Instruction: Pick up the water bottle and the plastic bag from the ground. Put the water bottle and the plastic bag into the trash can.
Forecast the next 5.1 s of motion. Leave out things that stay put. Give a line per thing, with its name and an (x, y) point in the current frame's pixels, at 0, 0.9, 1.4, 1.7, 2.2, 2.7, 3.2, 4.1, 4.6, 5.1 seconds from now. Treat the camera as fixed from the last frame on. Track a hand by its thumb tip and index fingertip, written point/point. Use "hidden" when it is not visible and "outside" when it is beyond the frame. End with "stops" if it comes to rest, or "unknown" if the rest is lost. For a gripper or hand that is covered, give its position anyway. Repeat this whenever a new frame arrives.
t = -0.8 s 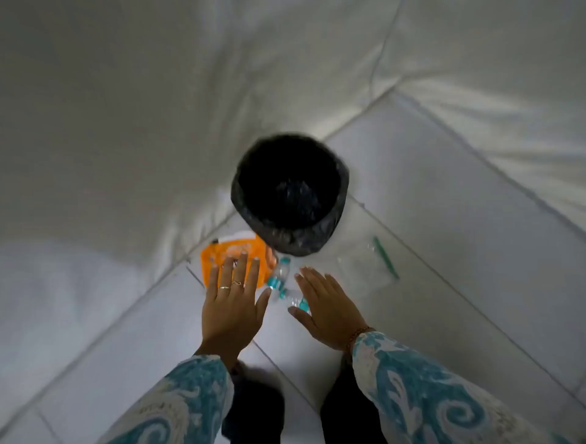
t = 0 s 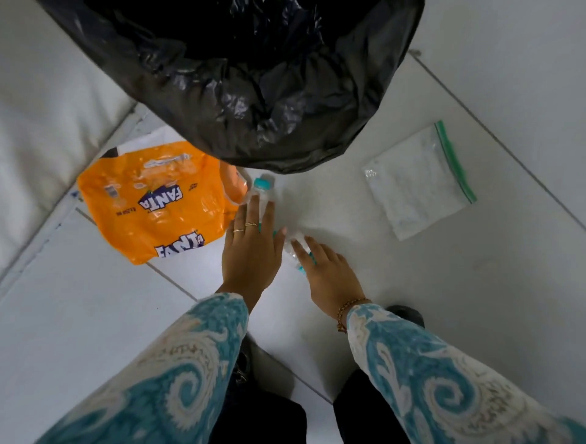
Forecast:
small clear water bottle with teal cap: (262, 211) (403, 164) (397, 177) (383, 193) (224, 247) (99, 202) (125, 191) (127, 239) outside hidden
small clear water bottle with teal cap: (301, 257) (438, 172) (440, 172) (419, 204) (260, 251) (129, 203) (160, 200) (171, 241) outside hidden
clear zip bag with green seal: (418, 180) (418, 180) (426, 183) (416, 199) (266, 246) (135, 197) (160, 191) (163, 230) outside hidden
orange Fanta plastic wrapper: (160, 197) (160, 197) (160, 197) (160, 197) (160, 197) (160, 197) (160, 197) (163, 231) outside hidden
left hand: (284, 230)/(267, 203) (417, 176)/(411, 129) (419, 177)/(374, 157) (401, 195)/(367, 175) (235, 240)/(207, 219) (98, 199)/(71, 179) (132, 182)/(97, 164) (132, 236)/(100, 211) outside unknown
right hand: (312, 275)/(295, 237) (436, 188)/(451, 155) (437, 160)/(445, 165) (413, 198)/(419, 206) (288, 234)/(286, 243) (162, 193)/(172, 196) (157, 195)/(189, 150) (163, 235)/(199, 210) outside/(53, 149) unknown

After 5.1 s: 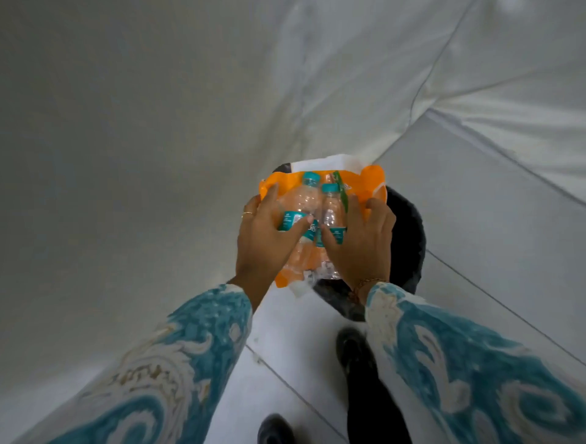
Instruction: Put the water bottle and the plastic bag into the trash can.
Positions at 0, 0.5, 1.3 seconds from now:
small clear water bottle with teal cap: (298, 217) (352, 223) (340, 224)
small clear water bottle with teal cap: (332, 229) (376, 230) (354, 246)
clear zip bag with green seal: (323, 215) (368, 226) hidden
orange Fanta plastic wrapper: (320, 220) (365, 231) (365, 236)
left hand: (313, 207)/(278, 175) (358, 222)/(330, 194) (349, 236)/(338, 214)
right hand: (328, 220)/(359, 199) (367, 236)/(386, 217) (367, 243)/(371, 220)

